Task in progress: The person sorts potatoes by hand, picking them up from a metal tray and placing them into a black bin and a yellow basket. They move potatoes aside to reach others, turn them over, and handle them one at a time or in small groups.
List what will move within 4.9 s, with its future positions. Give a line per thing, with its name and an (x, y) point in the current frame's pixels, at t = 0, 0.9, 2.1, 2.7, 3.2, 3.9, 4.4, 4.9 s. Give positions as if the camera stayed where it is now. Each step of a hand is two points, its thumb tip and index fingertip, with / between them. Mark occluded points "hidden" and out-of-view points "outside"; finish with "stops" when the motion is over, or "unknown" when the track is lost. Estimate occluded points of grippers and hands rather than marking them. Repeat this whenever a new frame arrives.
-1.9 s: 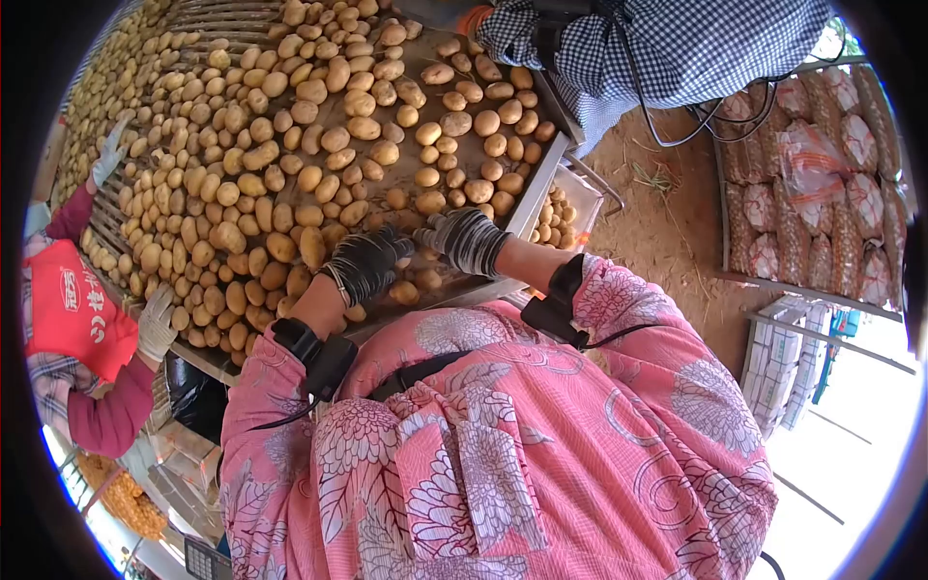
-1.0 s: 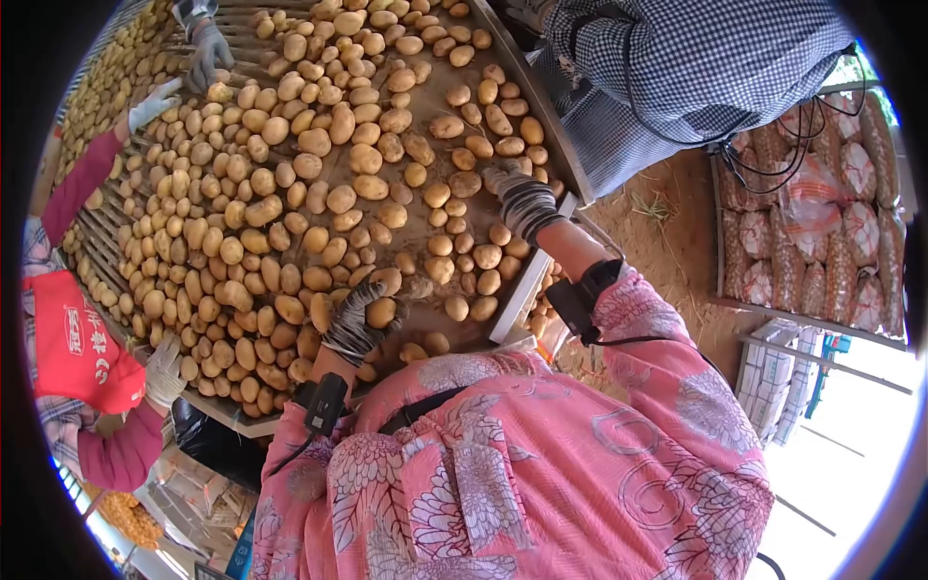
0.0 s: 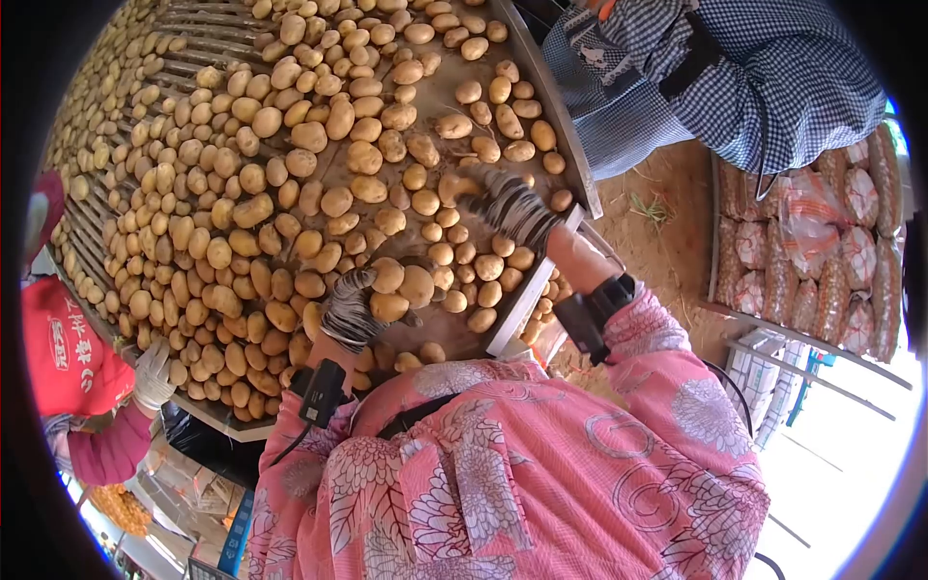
handful of potatoes: (397, 289) (361, 302) (243, 462) hidden hidden hidden hidden hidden
handful of potatoes: hidden hidden hidden hidden hidden (307, 352) (293, 346) (288, 346)
left hand: (362, 270)/(394, 264) (325, 280)/(361, 267) (236, 470)/(225, 461) (210, 387)/(209, 371) (249, 374)/(264, 349) (288, 328)/(299, 313) (278, 337)/(292, 313) (264, 324)/(281, 317)
right hand: (465, 207)/(464, 169) (515, 176)/(515, 141) (489, 268)/(484, 238) (476, 316)/(472, 277) (444, 285)/(440, 255) (343, 235)/(343, 193) (355, 142)/(360, 107) (369, 117)/(370, 94)

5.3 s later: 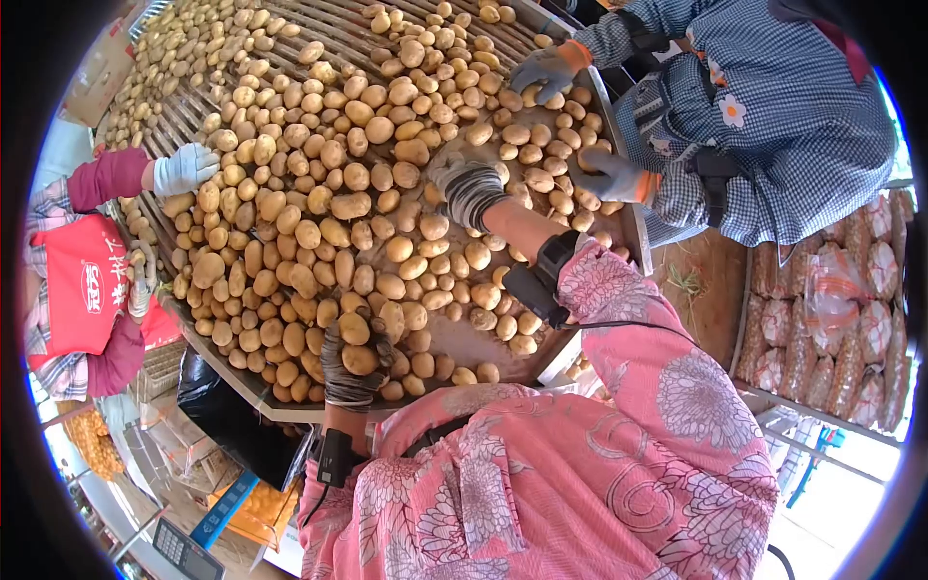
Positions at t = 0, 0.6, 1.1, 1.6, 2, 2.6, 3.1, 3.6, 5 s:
handful of potatoes: (357, 344) (343, 375) (251, 456) hidden hidden hidden hidden hidden hidden
left hand: (327, 320)/(362, 316) (297, 366)/(328, 333) (237, 459)/(237, 452) (289, 393)/(271, 376) (307, 372)/(280, 344) (305, 376)/(294, 325) (306, 372)/(303, 326) (341, 362)/(336, 314) (232, 458)/(239, 437)
right hand: (443, 205)/(441, 175) (377, 380)/(341, 340) (434, 314)/(418, 289) (444, 307)/(422, 293) (494, 300)/(481, 281) (366, 325)/(341, 315) (367, 381)/(340, 383) (435, 358)/(416, 337) (409, 313)/(386, 292)

